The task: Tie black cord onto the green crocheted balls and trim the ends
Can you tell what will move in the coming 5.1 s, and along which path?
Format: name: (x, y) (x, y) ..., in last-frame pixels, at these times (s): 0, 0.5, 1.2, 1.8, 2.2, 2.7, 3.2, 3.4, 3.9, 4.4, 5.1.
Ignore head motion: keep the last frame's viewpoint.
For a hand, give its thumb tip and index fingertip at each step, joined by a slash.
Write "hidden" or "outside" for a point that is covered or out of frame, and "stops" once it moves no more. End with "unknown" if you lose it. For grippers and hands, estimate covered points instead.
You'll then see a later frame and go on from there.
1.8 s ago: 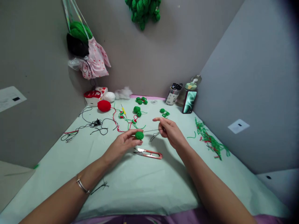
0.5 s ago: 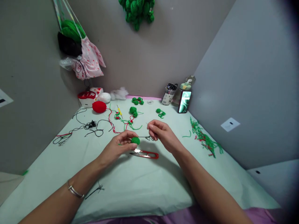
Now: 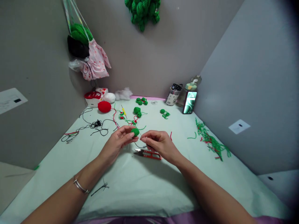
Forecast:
green crocheted ball: (135, 132) (136, 133) (137, 135) (137, 136) (142, 148) (136, 151) (139, 148) (139, 141) (137, 135) stops
black cord threaded on a needle: (141, 147) (143, 145) (141, 145) (144, 146) (150, 141) (161, 132) (168, 131) (169, 127) (145, 144) (142, 147) (142, 147)
left hand: (135, 133)/(136, 129) (136, 134)/(137, 130) (138, 137)/(137, 134) (140, 140)/(140, 134) (145, 150)/(145, 146) (141, 147)/(139, 153) (143, 147)/(142, 148) (141, 145)/(143, 140) (138, 140)/(138, 132) stops
right hand: (141, 138)/(141, 141) (140, 139)/(140, 144) (138, 138)/(143, 142) (142, 137)/(142, 139) (159, 123)/(160, 125) (183, 113)/(187, 114) (198, 112)/(204, 114) (202, 110)/(206, 110) (153, 133)/(151, 135) (147, 139)/(145, 143) (147, 138)/(146, 142)

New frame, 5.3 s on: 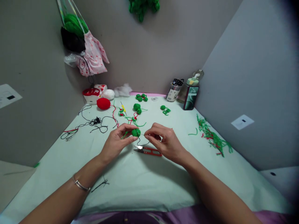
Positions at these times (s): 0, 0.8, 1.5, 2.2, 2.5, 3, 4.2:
green crocheted ball: (136, 133) (135, 132) (138, 136) (142, 144) (140, 138) (138, 134) (139, 136)
black cord threaded on a needle: (142, 144) (141, 142) (145, 145) (167, 129) (166, 124) (147, 144) (147, 144)
left hand: (138, 137)/(137, 129) (138, 136)/(135, 130) (140, 140)/(140, 132) (143, 148)/(145, 142) (141, 143)/(143, 136) (139, 138)/(139, 130) (139, 140)/(140, 132)
right hand: (147, 136)/(145, 140) (139, 135)/(141, 138) (142, 136)/(141, 137) (198, 102)/(200, 108) (203, 101)/(204, 105) (152, 131)/(148, 134) (146, 135)/(144, 138)

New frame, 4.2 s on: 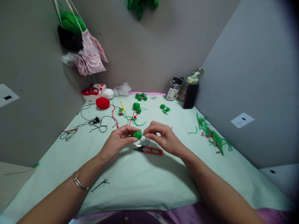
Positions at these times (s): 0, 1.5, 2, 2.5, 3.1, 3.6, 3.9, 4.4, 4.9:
green crocheted ball: (138, 135) (136, 130) (133, 129) (132, 127) (133, 128) (135, 131) (135, 132) (137, 138) (139, 136)
black cord threaded on a needle: (146, 143) (165, 127) (155, 158) (134, 149) (140, 140) (139, 142) (139, 141) (140, 145) (157, 137)
left hand: (138, 139)/(139, 131) (137, 137)/(138, 126) (135, 134)/(133, 126) (133, 131)/(132, 124) (135, 132)/(130, 127) (137, 134)/(132, 132) (138, 136)/(134, 132) (138, 141)/(140, 139) (139, 141)/(141, 134)
right hand: (145, 134)/(143, 137) (199, 112)/(199, 110) outside/(192, 211) (141, 158)/(141, 160) (142, 138)/(139, 142) (139, 136)/(139, 140) (140, 135)/(144, 135) (143, 135)/(141, 137) (180, 117)/(179, 117)

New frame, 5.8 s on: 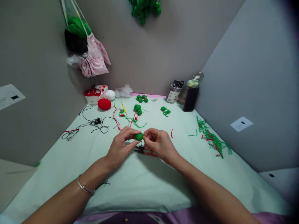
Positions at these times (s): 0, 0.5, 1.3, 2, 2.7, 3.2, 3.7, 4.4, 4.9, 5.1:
green crocheted ball: (139, 137) (137, 133) (136, 133) (135, 130) (135, 132) (136, 133) (140, 138) (141, 138) (139, 136) (139, 136)
black cord threaded on a needle: (142, 145) (138, 144) (133, 145) (136, 146) (136, 146) (137, 145) (142, 145) (158, 131) (148, 139) (147, 139)
left hand: (139, 140)/(141, 134) (139, 137)/(136, 131) (137, 136)/(137, 130) (136, 135)/(134, 127) (137, 136)/(136, 129) (138, 137)/(137, 130) (139, 142)/(141, 135) (141, 143)/(142, 135) (139, 140)/(139, 131) (139, 141)/(139, 131)
right hand: (144, 139)/(144, 140) (143, 134)/(145, 135) (132, 151)/(133, 156) (144, 137)/(140, 139) (144, 138)/(141, 141) (139, 136)/(144, 139) (145, 134)/(144, 135) (173, 119)/(171, 119) (156, 131)/(150, 135) (155, 132)/(149, 136)

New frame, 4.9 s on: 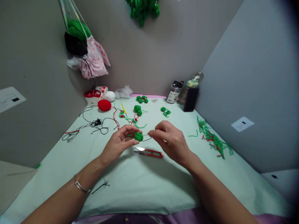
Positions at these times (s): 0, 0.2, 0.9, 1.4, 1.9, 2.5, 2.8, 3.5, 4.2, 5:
green crocheted ball: (138, 137) (138, 137) (138, 138) (137, 137) (137, 138) (131, 132) (138, 134) (133, 129) stops
black cord threaded on a needle: (147, 139) (146, 140) (143, 145) (142, 143) (139, 146) (135, 151) (146, 143) (138, 149) (143, 143) (144, 146)
left hand: (139, 141)/(138, 131) (139, 142)/(138, 132) (139, 143)/(137, 132) (140, 141)/(138, 134) (139, 141)/(139, 136) (137, 136)/(138, 129) (138, 139)/(143, 128) (134, 131)/(132, 126) (135, 134)/(133, 126) (135, 135)/(132, 128)
right hand: (155, 132)/(149, 136) (155, 133)/(149, 137) (143, 137)/(144, 139) (144, 137)/(140, 137) (143, 145)/(139, 147) (144, 172)/(141, 174) (153, 142)/(151, 142) (143, 164)/(140, 166) (141, 140)/(140, 143) (143, 139)/(140, 142)

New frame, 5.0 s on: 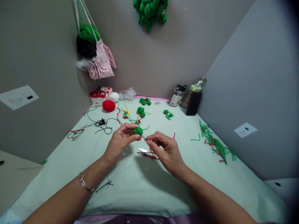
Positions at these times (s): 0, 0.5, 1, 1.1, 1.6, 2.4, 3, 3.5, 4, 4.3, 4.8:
green crocheted ball: (138, 131) (140, 133) (142, 136) (142, 137) (143, 143) (144, 140) (141, 134) stops
black cord threaded on a needle: (149, 147) (149, 148) (146, 147) (146, 147) (146, 152) (158, 138) (147, 141) (146, 143) stops
left hand: (140, 136)/(137, 129) (142, 137)/(139, 132) (145, 140)/(140, 135) (145, 141)/(141, 135) (146, 146)/(147, 141) (146, 145)/(147, 138) (142, 137)/(142, 131) (142, 138)/(143, 132) stops
right hand: (148, 141)/(145, 143) (147, 141)/(144, 143) (144, 139)/(148, 140) (145, 140)/(148, 139) (149, 141)/(148, 145) (169, 125)/(167, 125) (152, 140)/(148, 142) (151, 140)/(147, 143) (147, 140)/(147, 143) (148, 141)/(144, 143) (146, 140)/(148, 142)

